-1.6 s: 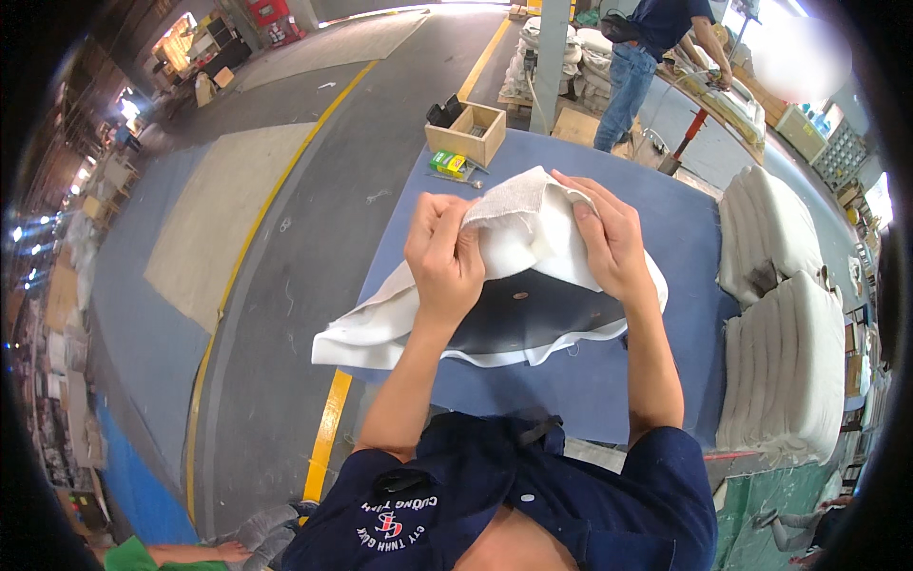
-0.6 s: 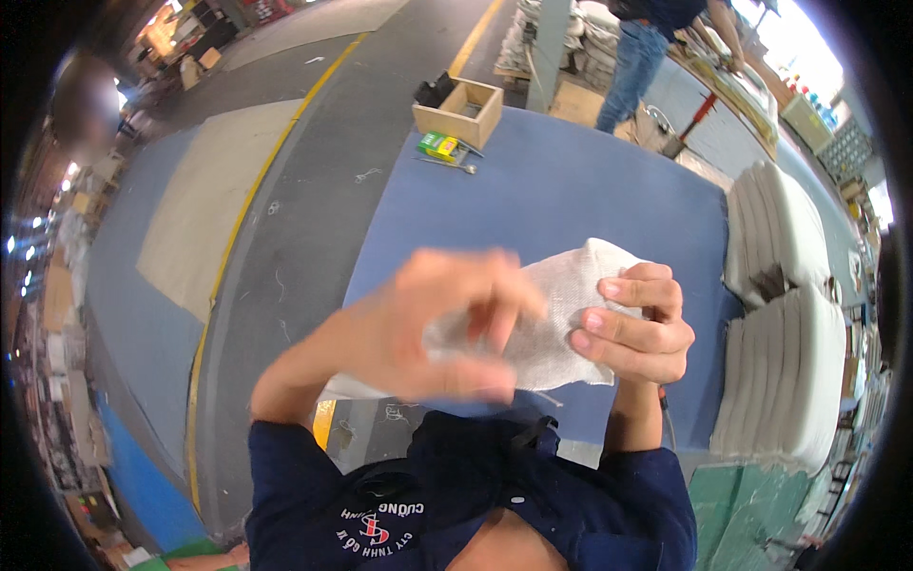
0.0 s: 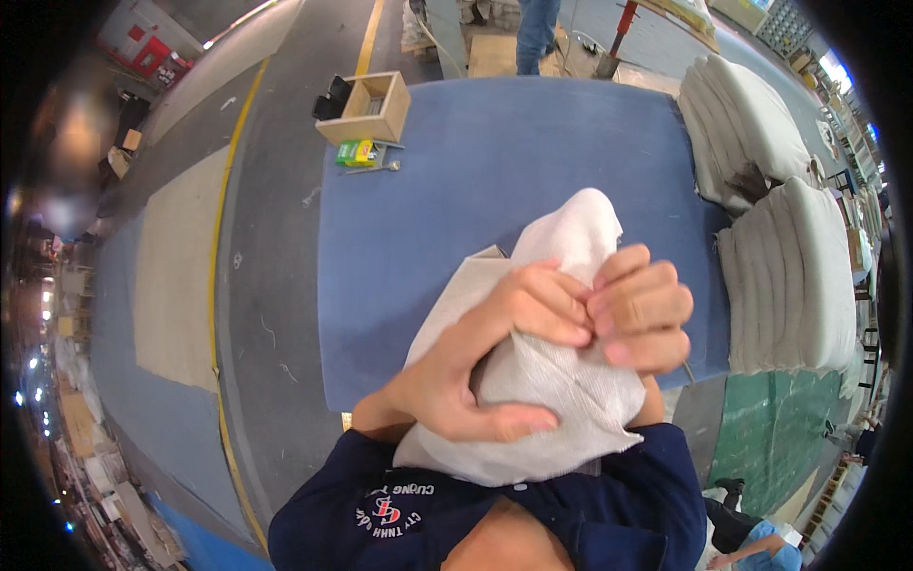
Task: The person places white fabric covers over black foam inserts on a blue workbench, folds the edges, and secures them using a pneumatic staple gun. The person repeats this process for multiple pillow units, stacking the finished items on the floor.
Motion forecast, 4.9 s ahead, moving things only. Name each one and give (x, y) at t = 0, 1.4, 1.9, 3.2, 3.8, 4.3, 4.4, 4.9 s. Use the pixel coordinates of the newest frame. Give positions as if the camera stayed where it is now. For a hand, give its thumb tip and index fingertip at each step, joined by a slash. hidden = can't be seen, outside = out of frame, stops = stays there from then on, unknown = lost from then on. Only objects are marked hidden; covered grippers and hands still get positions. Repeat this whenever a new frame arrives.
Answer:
white fabric-covered seat cushion with black base: (528, 343) (424, 295) (431, 298) (431, 303) (426, 300) (422, 316) (418, 313) (462, 315)
left hand: (549, 420)/(580, 336) (402, 400)/(448, 362) (411, 401)/(442, 379) (410, 397)/(416, 377) (419, 393)/(419, 384) (409, 391)/(419, 370) (406, 388)/(421, 349) (411, 394)/(427, 372)
right hand: (618, 387)/(609, 335) (411, 431)/(438, 404) (442, 413)/(459, 409) (450, 452)/(437, 396) (430, 408)/(428, 379) (431, 385)/(430, 358) (433, 373)/(429, 351) (493, 370)/(480, 355)

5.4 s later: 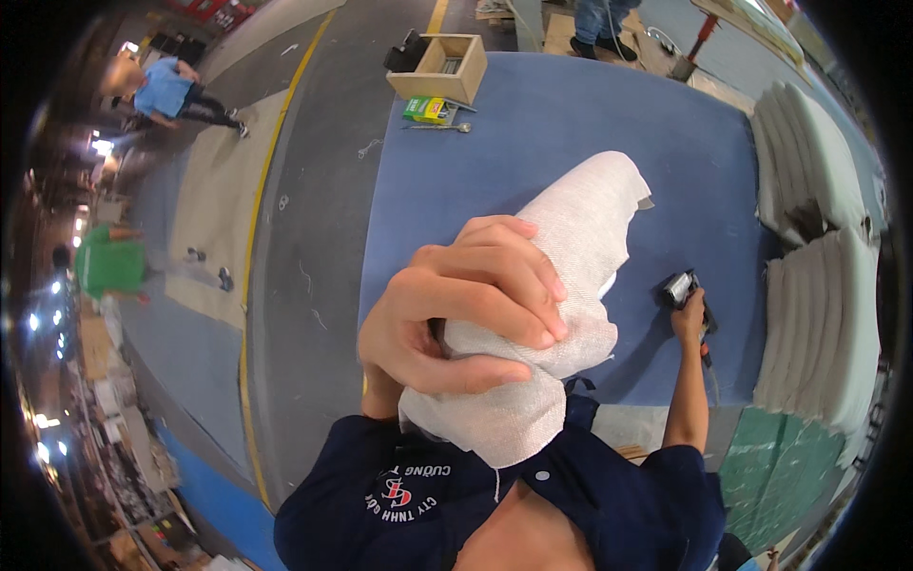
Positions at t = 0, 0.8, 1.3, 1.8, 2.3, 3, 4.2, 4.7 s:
white fabric-covered seat cushion with black base: (535, 300) (535, 335) (536, 333) (529, 329) (520, 329) (497, 388) (587, 291) (590, 289)
silver and black pneumatic staple gun: (688, 300) (662, 464) (657, 462) (643, 458) (630, 456) (720, 329) hidden hidden
left hand: (510, 375)/(540, 345) (534, 386)/(571, 366) (534, 398)/(569, 369) (520, 396)/(556, 370) (509, 387)/(536, 352) (429, 431)/(362, 341) (441, 221)/(419, 223) (546, 299)/(533, 282)
right hand: (672, 299)/(686, 283) (612, 441)/(658, 381) (597, 453)/(646, 380) (582, 456)/(630, 384) (584, 431)/(590, 368) (708, 317)/(713, 285) (689, 240)/(718, 206) (673, 247)/(697, 225)

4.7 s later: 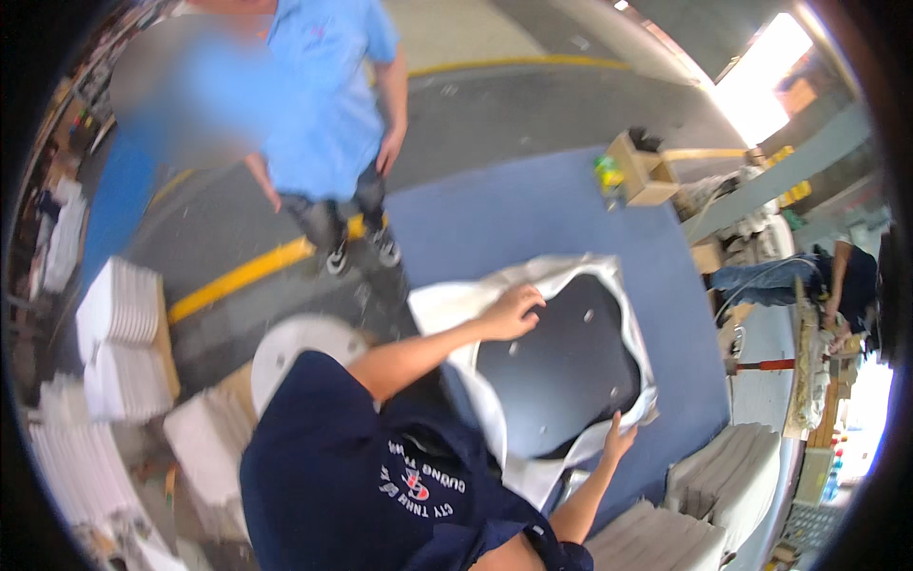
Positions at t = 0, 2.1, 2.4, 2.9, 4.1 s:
left hand: (540, 324)/(547, 307) (387, 511)/(388, 502) (344, 493)/(348, 494) (311, 516)/(317, 511) (298, 515)/(293, 511)
right hand: (618, 413)/(642, 426) (460, 514)/(459, 512) outside/(503, 568) outside (432, 562)/(426, 556)

